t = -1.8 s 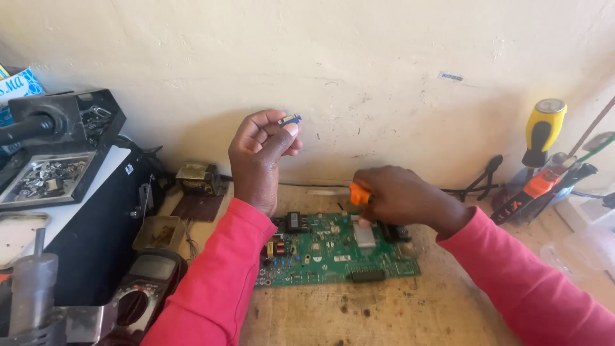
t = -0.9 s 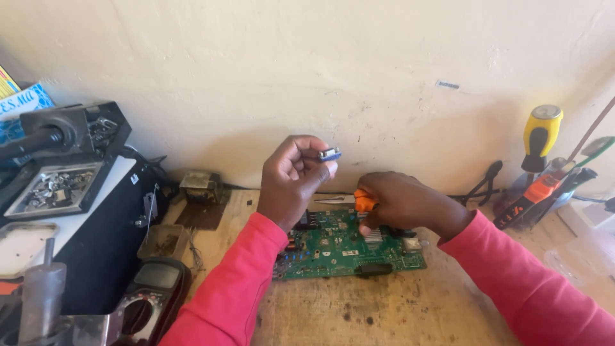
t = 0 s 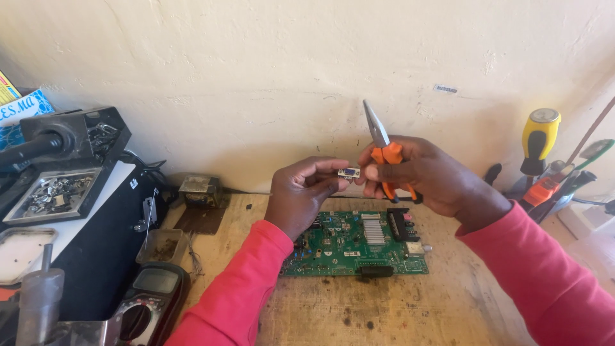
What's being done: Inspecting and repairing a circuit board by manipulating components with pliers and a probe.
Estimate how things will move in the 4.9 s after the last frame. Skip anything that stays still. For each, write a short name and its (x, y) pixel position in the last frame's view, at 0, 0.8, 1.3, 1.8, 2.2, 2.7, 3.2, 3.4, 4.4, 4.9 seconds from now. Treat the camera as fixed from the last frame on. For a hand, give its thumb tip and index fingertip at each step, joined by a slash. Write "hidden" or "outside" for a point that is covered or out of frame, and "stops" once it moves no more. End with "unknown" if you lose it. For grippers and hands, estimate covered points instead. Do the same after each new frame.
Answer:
orange-handled needle-nose pliers: (389, 158) (386, 159) (387, 163) (385, 167) (382, 169) stops
small blue VGA connector: (350, 173) (351, 173) (333, 168) (324, 163) stops
left hand: (347, 182)/(346, 161) (350, 180)/(348, 160) (340, 175)/(335, 164) (330, 174)/(329, 159) stops
right hand: (367, 176)/(360, 166) (362, 172)/(355, 165) (390, 153)/(379, 160) (397, 158)/(376, 164) (395, 160)/(373, 166) (385, 163)/(381, 162) (385, 174)/(385, 165) (383, 177)/(385, 168) (393, 168)/(383, 161) (394, 166)/(384, 162)

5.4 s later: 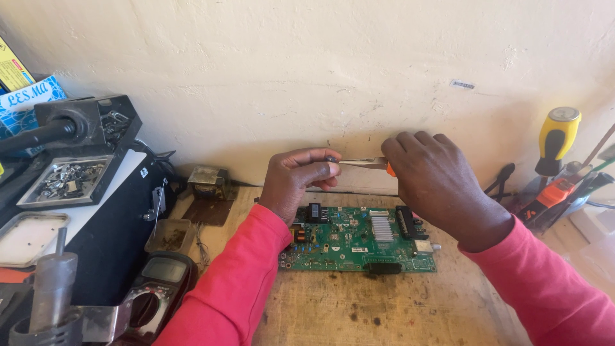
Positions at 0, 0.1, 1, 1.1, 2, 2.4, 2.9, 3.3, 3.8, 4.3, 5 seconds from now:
orange-handled needle-nose pliers: (390, 168) (390, 169) (391, 179) (391, 179) (391, 174) (391, 175) (391, 176) (390, 177) (392, 179) stops
right hand: (407, 165)/(393, 158) (410, 168)/(393, 161) (402, 180)/(395, 176) (402, 179)/(395, 177) (416, 178)/(400, 167) (416, 177)/(401, 168) (416, 180)/(399, 169) (414, 182)/(399, 169) (407, 182)/(400, 177) (403, 188)/(402, 182) (397, 192)/(391, 184)

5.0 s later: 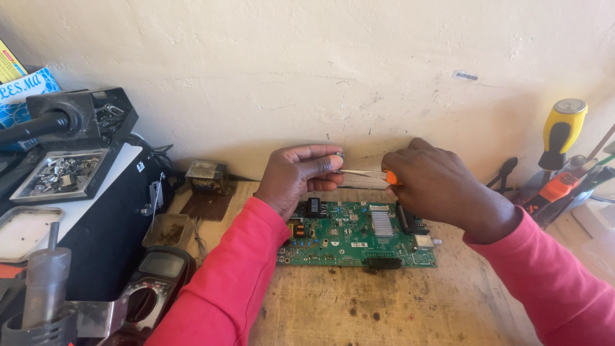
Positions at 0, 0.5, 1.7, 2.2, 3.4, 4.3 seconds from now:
small blue VGA connector: (340, 159) (340, 158) (338, 155) (339, 154) (325, 151) (338, 158)
left hand: (341, 163)/(339, 149) (340, 164)/(340, 152) (337, 158)/(337, 146) (338, 158)/(338, 146) (326, 149)/(328, 139) (332, 156)/(345, 143)
right hand: (396, 187)/(390, 179) (400, 187)/(388, 182) (397, 187)/(384, 178) (395, 187)/(387, 180) (413, 184)/(391, 181) (400, 195)/(399, 191)

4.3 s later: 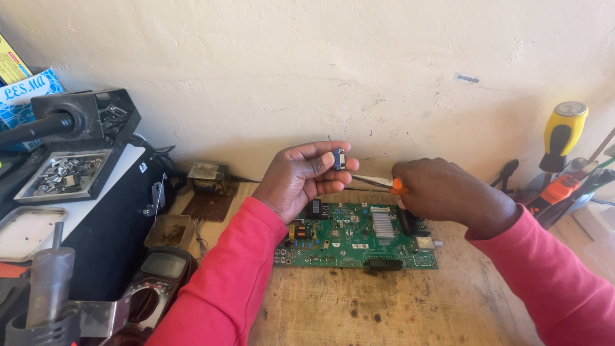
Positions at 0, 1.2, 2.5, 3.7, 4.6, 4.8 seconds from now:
orange-handled needle-nose pliers: (398, 187) (449, 210) (445, 195) stops
small blue VGA connector: (339, 160) (347, 168) (360, 196) (369, 193) (355, 193) (342, 224)
green circuit board: (357, 236) (357, 236) (349, 240) (369, 207) (336, 217) (333, 218)
left hand: (334, 158)/(347, 145) (343, 170)/(348, 154) (331, 223)/(327, 203) (333, 158)/(335, 154) (327, 202)/(323, 190) (329, 203)/(325, 191)
right hand: (401, 197)/(399, 193) (419, 199)/(419, 190) (362, 192)/(356, 195) (376, 193)/(365, 192) (346, 203)/(341, 189) (342, 236)/(329, 218)

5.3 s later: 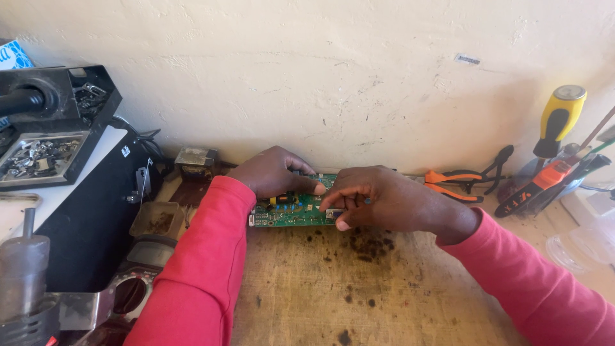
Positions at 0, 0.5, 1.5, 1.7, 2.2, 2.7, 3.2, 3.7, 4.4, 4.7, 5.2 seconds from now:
small blue VGA connector: (333, 214) (338, 216) (338, 204) (338, 202) (333, 207) stops
right hand: (336, 223)/(323, 208) (339, 206)/(324, 207) (332, 237)/(326, 235) (346, 203)/(332, 202) (338, 202)/(323, 200) (337, 207)/(323, 204) (337, 207)/(321, 203) (337, 205)/(320, 201) (337, 205)/(322, 202) stops

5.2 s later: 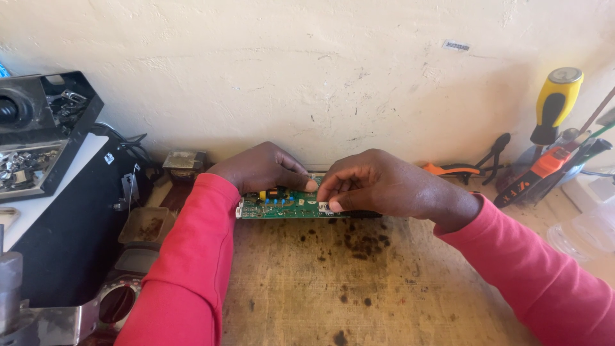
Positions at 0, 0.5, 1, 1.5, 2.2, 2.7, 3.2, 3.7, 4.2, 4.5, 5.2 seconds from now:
left hand: (311, 187)/(314, 184) (312, 188)/(314, 184) (312, 188)/(314, 185) (313, 189)/(316, 183) (312, 186)/(314, 182) (310, 186)/(310, 183) (305, 181)/(306, 182) (318, 220)/(333, 178) (314, 214)/(326, 186) (313, 214)/(326, 186) (315, 214)/(324, 191)
right hand: (327, 206)/(316, 200) (328, 208)/(313, 199) (329, 208)/(315, 200) (327, 214)/(320, 208) (341, 223)/(327, 207) (330, 215)/(320, 202) (330, 211)/(325, 205) (324, 204)/(324, 199) (330, 195)/(327, 196) (330, 200)/(330, 194) (333, 199)/(333, 201)

